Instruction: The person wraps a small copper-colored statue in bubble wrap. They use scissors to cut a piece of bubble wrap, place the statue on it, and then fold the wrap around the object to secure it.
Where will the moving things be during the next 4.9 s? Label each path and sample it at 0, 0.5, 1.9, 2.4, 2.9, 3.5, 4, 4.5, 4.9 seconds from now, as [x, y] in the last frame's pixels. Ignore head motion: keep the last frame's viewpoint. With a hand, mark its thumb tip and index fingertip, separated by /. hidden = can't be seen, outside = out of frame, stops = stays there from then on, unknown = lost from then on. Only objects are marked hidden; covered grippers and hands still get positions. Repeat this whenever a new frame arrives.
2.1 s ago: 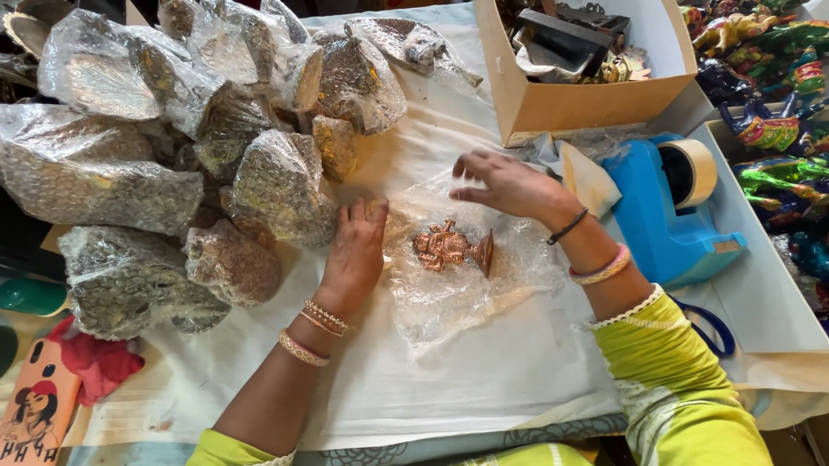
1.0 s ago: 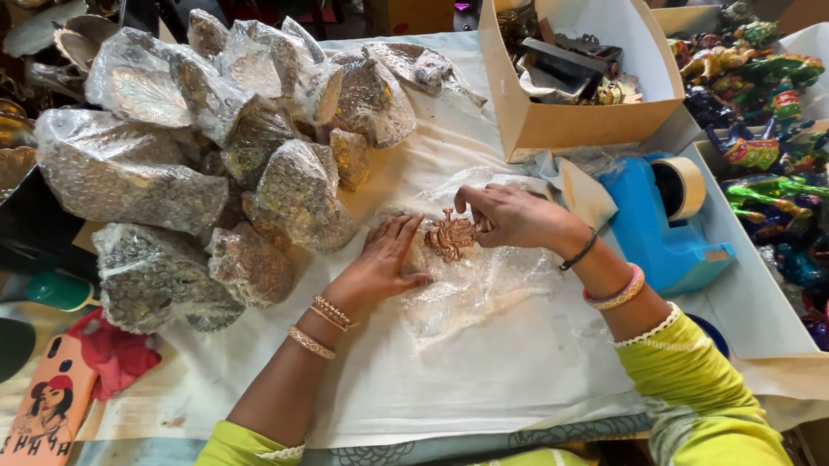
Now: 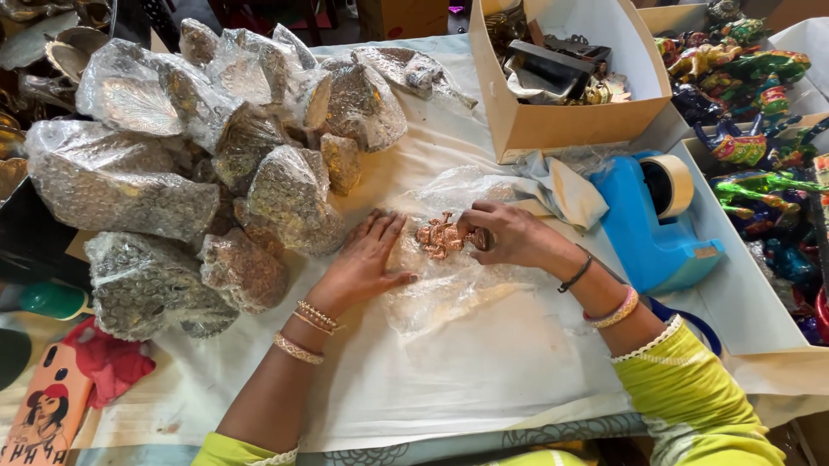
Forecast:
small copper statue: [448, 238] [451, 240] [474, 244] [468, 245] [468, 240] [463, 238] [459, 237] [454, 235] [467, 240]
clear bubble wrap sheet: [460, 256] [464, 254] [475, 226] [465, 228] [466, 236] [468, 242] [461, 234] [456, 235] [473, 243]
left hand: [415, 280]/[402, 215] [407, 327]/[421, 298] [472, 258]/[475, 231] [474, 262]/[482, 223] [475, 250]/[471, 244] [457, 266]/[472, 226] [441, 250]/[450, 223] [418, 215]/[427, 210] [449, 259]/[464, 222]
right hand: [475, 258]/[464, 231] [477, 244]/[474, 234] [490, 194]/[494, 181] [467, 187]/[471, 179] [485, 238]/[486, 229] [487, 267]/[487, 258] [487, 263]/[464, 245] [490, 265]/[463, 255] [492, 263]/[474, 235]

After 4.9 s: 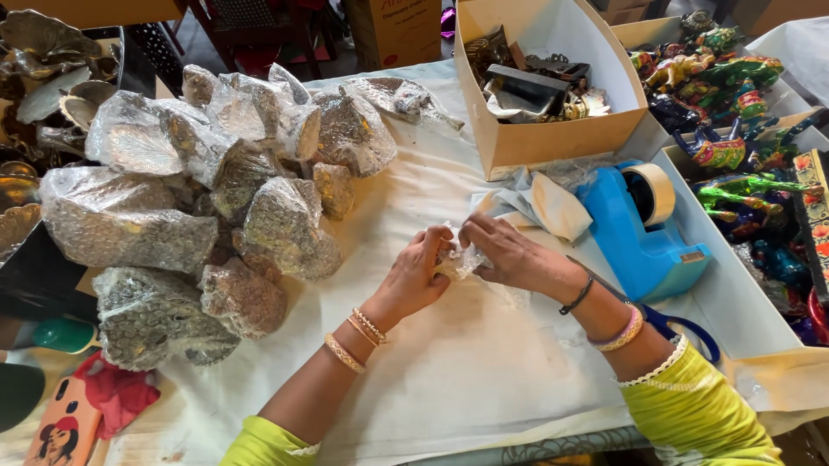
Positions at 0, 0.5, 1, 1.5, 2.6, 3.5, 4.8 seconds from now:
clear bubble wrap sheet: [460, 256] [446, 250] [464, 256] [466, 260] [484, 260] [457, 256] [450, 244]
left hand: [438, 273]/[449, 236] [418, 254]/[427, 232] [443, 278]/[450, 245] [450, 277]/[454, 245] [455, 283]/[470, 257] [442, 264]/[438, 253] [441, 271]/[447, 247]
right hand: [480, 275]/[460, 248] [481, 273]/[457, 251] [469, 269]/[469, 251] [470, 255]/[467, 238] [492, 240]/[491, 229] [469, 301]/[495, 273] [464, 234]/[463, 226]

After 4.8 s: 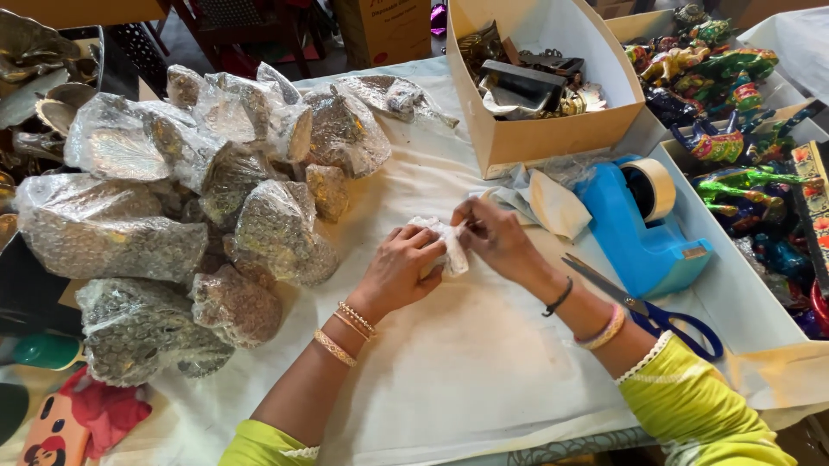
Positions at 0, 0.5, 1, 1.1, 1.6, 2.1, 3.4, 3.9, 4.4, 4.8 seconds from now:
left hand: [438, 272]/[443, 248] [439, 270]/[449, 231] [435, 269]/[441, 238] [436, 268]/[440, 237] [434, 268]/[439, 231] [433, 268]/[441, 234] [435, 269]/[443, 239] [435, 270]/[444, 236] [434, 268]/[438, 228] [429, 269]/[437, 238]
right hand: [459, 234]/[459, 226] [455, 245]/[445, 220] [477, 242]/[475, 229] [474, 236]/[475, 230] [447, 256]/[445, 227] [458, 241]/[459, 233] [457, 242]/[457, 236] [458, 241]/[461, 235] [454, 262]/[455, 241] [460, 241]/[467, 232]

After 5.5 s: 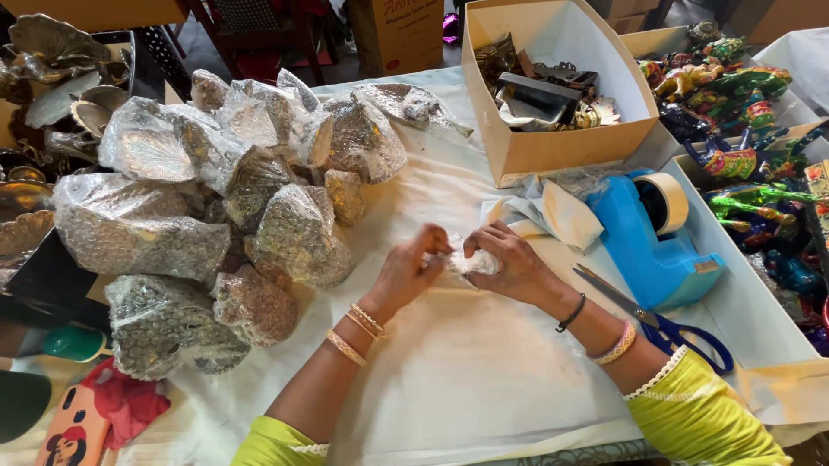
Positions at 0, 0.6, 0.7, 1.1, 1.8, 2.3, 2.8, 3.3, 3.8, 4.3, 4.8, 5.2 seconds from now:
small copper statue: [469, 260] [461, 259] [460, 258] [459, 258] [454, 268] [460, 272] [453, 267] [460, 278] stops
clear bubble wrap sheet: [468, 259] [458, 258] [458, 257] [459, 258] [457, 270] [462, 275] [457, 273] [462, 281] stops
left hand: [437, 259]/[441, 239] [433, 252]/[438, 236] [434, 254]/[441, 241] [444, 259]/[440, 235] [437, 259]/[442, 232] [437, 268]/[451, 246] [439, 266]/[447, 232] [436, 266]/[449, 239] [432, 264]/[454, 244] [438, 276]/[454, 251] [461, 282]/[461, 252] [459, 277]/[457, 243]
right hand: [470, 275]/[470, 253] [471, 279]/[466, 261] [470, 278]/[463, 252] [470, 281]/[461, 251] [465, 257]/[466, 243] [478, 247]/[484, 243] [458, 278]/[467, 265] [477, 277]/[472, 270] [470, 269]/[473, 265] [472, 276]/[468, 274] [479, 268]/[482, 264] [472, 279]/[469, 260]

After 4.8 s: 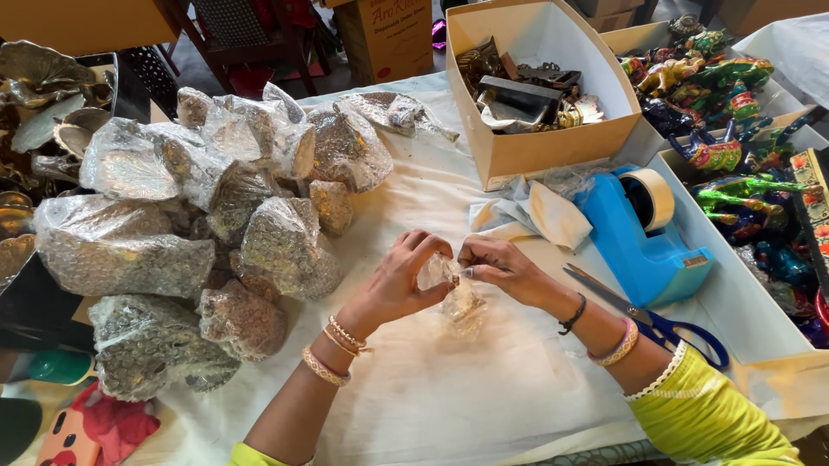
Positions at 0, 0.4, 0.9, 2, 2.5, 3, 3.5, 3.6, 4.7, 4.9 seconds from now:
small copper statue: [451, 287] [451, 285] [461, 294] [463, 293] [464, 297] [457, 292] [453, 292] [452, 292] [473, 259] [473, 258]
clear bubble wrap sheet: [452, 291] [454, 290] [460, 297] [461, 297] [463, 299] [455, 295] [450, 297] [450, 297] [470, 264] [473, 266]
left hand: [450, 288]/[448, 257] [448, 283]/[444, 249] [444, 266]/[449, 254] [446, 260]/[447, 250] [451, 274]/[453, 252] [446, 276]/[451, 255] [439, 275]/[437, 266] [442, 271]/[435, 263] [435, 268]/[442, 264] [447, 280]/[456, 271]
right hand: [469, 272]/[472, 268] [461, 284]/[457, 265] [459, 283]/[463, 269] [457, 276]/[464, 258] [457, 270]/[466, 257] [471, 279]/[475, 275] [452, 280]/[458, 266] [454, 277]/[460, 264] [471, 245]/[472, 232] [472, 246]/[473, 232]

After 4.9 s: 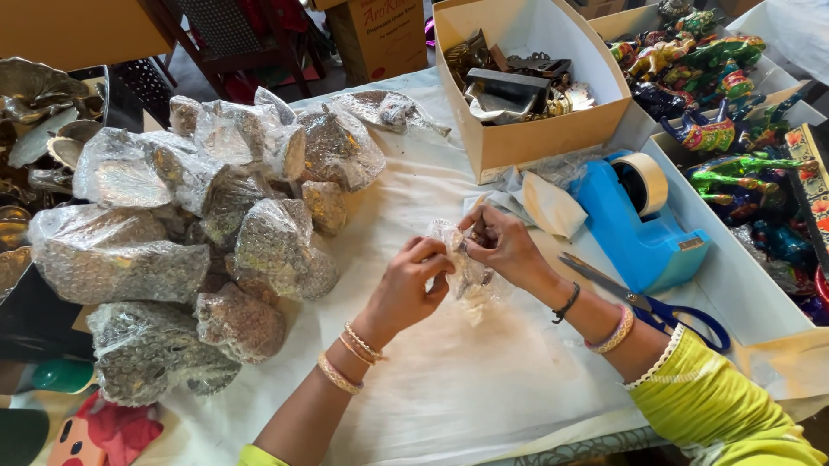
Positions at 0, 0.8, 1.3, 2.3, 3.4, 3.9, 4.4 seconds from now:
small copper statue: [466, 255] [467, 248] [457, 243] [460, 240] [455, 238] [457, 262] [459, 264]
clear bubble wrap sheet: [466, 263] [469, 261] [460, 261] [465, 257] [463, 253] [468, 287] [469, 274]
left hand: [441, 278]/[450, 269] [448, 260]/[436, 248] [448, 260]/[434, 267] [459, 285]/[460, 270] [452, 288]/[461, 277] [448, 282]/[449, 274] [443, 281]/[445, 264]
right hand: [466, 243]/[465, 230] [470, 241]/[471, 223] [462, 238]/[475, 219] [465, 240]/[476, 217] [461, 258]/[458, 218] [452, 268]/[458, 246] [469, 279]/[468, 230]

